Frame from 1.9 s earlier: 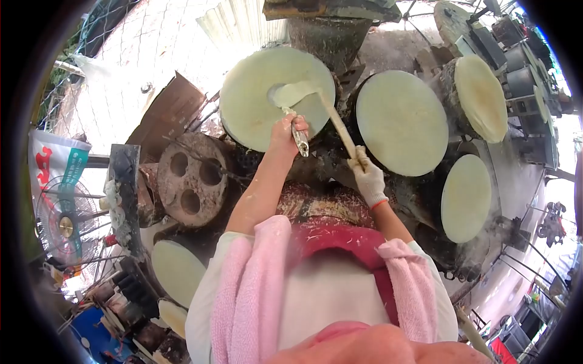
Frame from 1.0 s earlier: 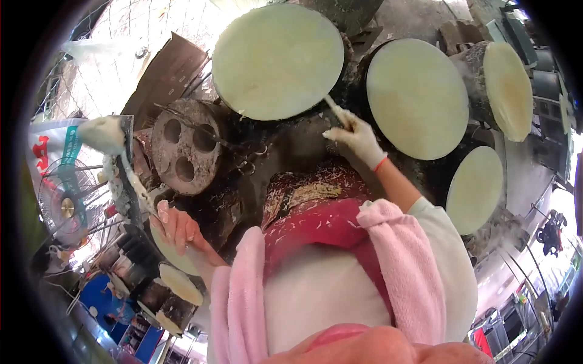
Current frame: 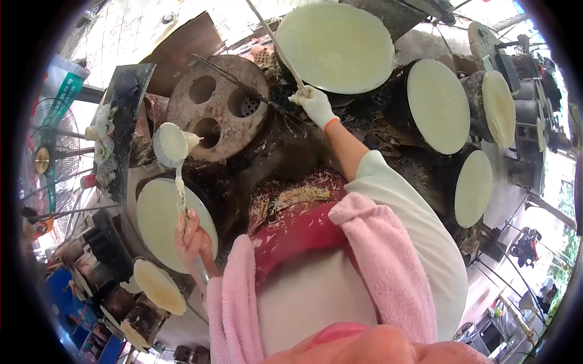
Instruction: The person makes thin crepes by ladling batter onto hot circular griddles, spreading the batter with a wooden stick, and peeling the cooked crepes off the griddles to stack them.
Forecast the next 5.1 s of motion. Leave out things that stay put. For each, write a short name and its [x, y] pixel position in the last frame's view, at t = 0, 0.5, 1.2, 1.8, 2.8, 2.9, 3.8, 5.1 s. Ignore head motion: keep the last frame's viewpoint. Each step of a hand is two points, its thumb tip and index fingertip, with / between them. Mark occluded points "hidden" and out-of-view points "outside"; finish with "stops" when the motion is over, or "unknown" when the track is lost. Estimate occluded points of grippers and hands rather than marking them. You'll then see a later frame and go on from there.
metal ladle: [180, 187] [144, 224] [207, 229] [206, 232] [229, 318] [237, 328] [290, 350] [293, 351]
flat wooden stick: [278, 47] [360, 107] [404, 55] [380, 80] [239, 143] [212, 201] [179, 290] [126, 333]
round metal griddle: [334, 50] [334, 52] [334, 29] [335, 49] [319, 30] stops
thin round crepe: [334, 47] [334, 50] [332, 23] [334, 48] [319, 29] stops
thin round crepe: hidden [229, 313] [229, 313] [229, 313] [229, 313] [229, 313] [222, 300] [153, 297]
left hand: [183, 226]/[191, 215] [167, 249]/[172, 236] [209, 245]/[221, 236] [215, 257]/[225, 250] [241, 324]/[245, 315] [250, 332]/[252, 324] [304, 351]/[297, 347] [304, 351]/[299, 347]
right hand: [292, 100]/[295, 97] [356, 91]/[357, 91] [389, 40]/[388, 41] [358, 95]/[360, 90] [266, 167]/[260, 157] [246, 212]/[236, 199] [197, 273]/[190, 272] [134, 325]/[129, 323]

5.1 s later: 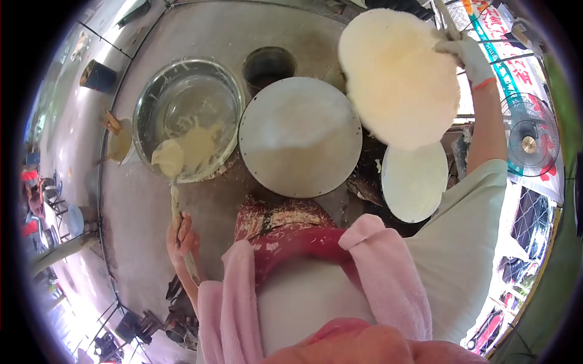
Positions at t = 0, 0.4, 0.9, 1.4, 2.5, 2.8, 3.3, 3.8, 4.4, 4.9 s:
metal ladle: [175, 196] [188, 195] [175, 178] [154, 156] [177, 146] [175, 160] [128, 219] [89, 184] [250, 123] [298, 112]
flat wooden stick: [448, 23] [355, 55] [357, 67] [198, 161] [178, 178] [170, 196] [179, 251] [187, 239] [314, 209] [338, 162]
thin round crepe: [398, 77] [392, 56] [377, 59] stops
left hand: [173, 220]/[183, 215] [184, 220]/[194, 214] [171, 206]/[178, 200] [157, 160]/[158, 164] [174, 163]/[174, 160] [168, 177]/[170, 177] [126, 227]/[131, 220] [86, 183]/[91, 186] [250, 127]/[256, 138] [298, 137]/[288, 124]
right hand: [439, 45]/[440, 38] [382, 63]/[382, 56] [376, 81]/[379, 72] [204, 176]/[208, 182] [178, 183]/[179, 192] [172, 199]/[170, 207] [189, 283]/[195, 270] [191, 279]/[200, 261] [294, 243]/[311, 235] [325, 199]/[327, 195]

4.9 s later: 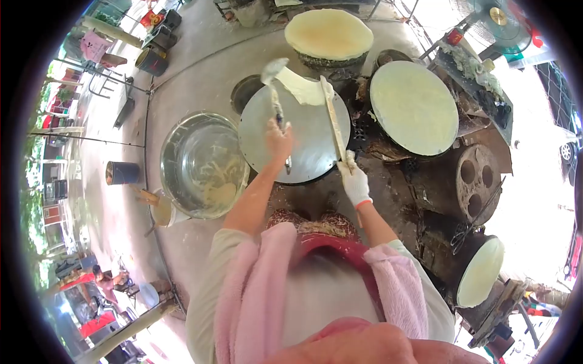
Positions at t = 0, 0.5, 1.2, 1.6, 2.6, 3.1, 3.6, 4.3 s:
metal ladle: [276, 105] [237, 125] [208, 158] [213, 176] [215, 199] [243, 166] [265, 192] [184, 224]
flat wooden stick: [335, 127] [302, 117] [297, 124] [300, 123] [292, 101] [298, 122] [315, 153] [285, 178]
left hand: [287, 123]/[275, 118] [242, 152]/[246, 155] [218, 190]/[216, 182] [230, 201]/[227, 195] [233, 218]/[229, 219] [245, 189]/[240, 187] [258, 219]/[254, 211] [201, 242]/[201, 240]
right hand: [341, 164]/[345, 161] [312, 151]/[318, 147] [307, 151]/[313, 146] [320, 139]/[321, 133] [326, 104]/[320, 99] [328, 122]/[319, 116] [326, 186]/[324, 189] [285, 192]/[288, 196]

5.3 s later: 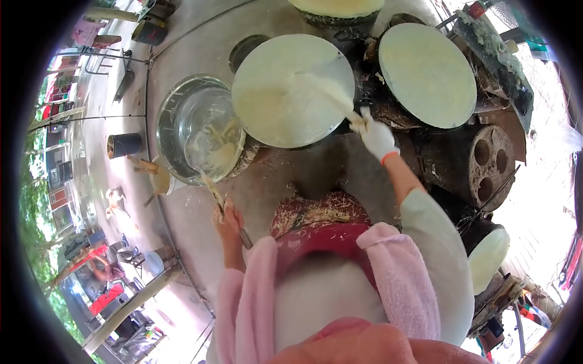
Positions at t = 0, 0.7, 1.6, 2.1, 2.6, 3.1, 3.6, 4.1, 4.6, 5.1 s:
metal ladle: [210, 184] [229, 177] [268, 99] [218, 130] [270, 161] [464, 301] [500, 288] [518, 251] [525, 231] [530, 210]
flat wooden stick: [339, 105] [342, 120] [289, 131] [258, 140] [398, 240] [481, 306] [486, 307] [507, 303] [494, 297] [521, 245]
round metal griddle: [487, 259] [487, 259] [487, 259] [487, 259] [487, 259] [487, 259] [487, 259] [487, 259] [474, 269] [472, 267]
thin round crepe: [488, 259] [488, 259] [488, 259] [488, 259] [488, 259] [488, 259] [480, 277] [496, 283] [487, 275] [487, 270]
left hand: [230, 201]/[232, 204] [241, 186]/[244, 193] [269, 109]/[269, 116] [215, 145]/[218, 147] [239, 156]/[254, 174] [450, 302]/[447, 318] [496, 285]/[490, 299] [516, 248]/[509, 256] [524, 229]/[515, 235] [528, 212]/[521, 217]
right hand: [356, 124]/[366, 110] [351, 144]/[347, 144] [319, 173]/[326, 161] [267, 182]/[275, 169] [354, 269]/[370, 258] [454, 309]/[460, 313] [471, 308]/[476, 313] [497, 305]/[503, 310] [474, 300]/[474, 306] [511, 237]/[509, 261]

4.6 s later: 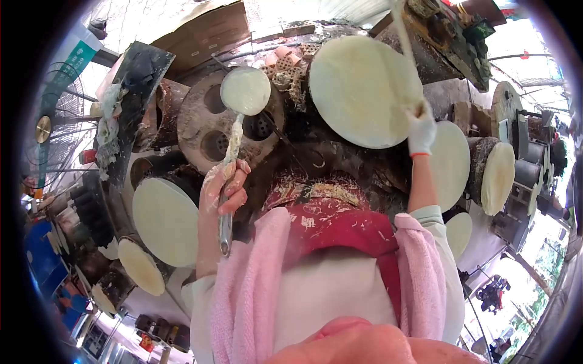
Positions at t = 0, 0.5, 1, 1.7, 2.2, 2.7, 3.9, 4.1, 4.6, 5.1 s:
metal ladle: [235, 138] [207, 131] [208, 127] [281, 113] [390, 122] [444, 138] [378, 33] [327, 29] [285, 86] [285, 110]
flat wooden stick: [409, 62] [323, 15] [366, 23] [499, 121] [547, 232] [508, 224] [414, 109] [395, 100] [415, 100] [395, 97]
thin round crepe: [365, 92] [367, 83] [371, 98] [458, 121] [529, 175] [495, 177] stops
left hand: [226, 161]/[244, 168] [204, 159]/[218, 164] [204, 152]/[218, 158] [265, 135]/[281, 146] [373, 138]/[386, 141] [436, 154]/[441, 149] [371, 64]/[362, 50] [339, 69]/[333, 66] [294, 123]/[296, 122] [298, 145]/[298, 143]
right hand: [407, 108]/[418, 101] [311, 41]/[351, 34] [358, 54]/[385, 46] [495, 105]/[496, 96] [541, 220]/[543, 218] [499, 214]/[500, 218] [402, 144]/[407, 136] [395, 137]/[399, 130] [408, 134]/[411, 127] [406, 127]/[403, 122]

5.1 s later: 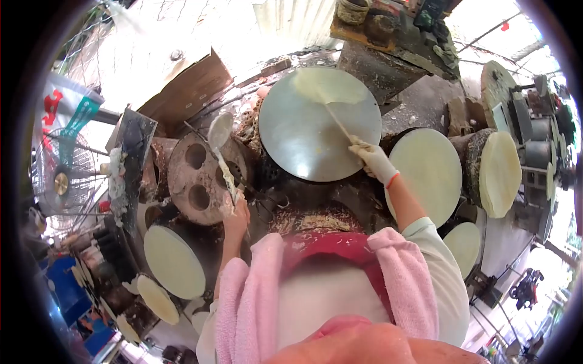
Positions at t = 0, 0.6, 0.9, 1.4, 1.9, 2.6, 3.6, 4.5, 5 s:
metal ladle: [225, 168] [231, 191] [236, 201] [250, 141] [291, 193] [214, 204] [255, 221] [255, 219] [274, 212]
flat wooden stick: [339, 124] [353, 110] [326, 129] [335, 95] [364, 164] [326, 182] [367, 149] [365, 136] [373, 166]
left hand: [241, 195]/[242, 194] [251, 217]/[251, 216] [256, 227]/[255, 225] [255, 166]/[248, 167] [284, 223]/[279, 222] [229, 238]/[227, 232] [274, 248]/[275, 245] [276, 248]/[278, 246] [292, 237]/[292, 238]
right hand: [355, 152]/[356, 146] [375, 126]/[371, 118] [375, 138]/[366, 130] [378, 122]/[371, 114] [387, 192]/[381, 180] [319, 188]/[314, 194] [381, 175]/[381, 179] [370, 153]/[373, 137] [380, 185]/[375, 181]

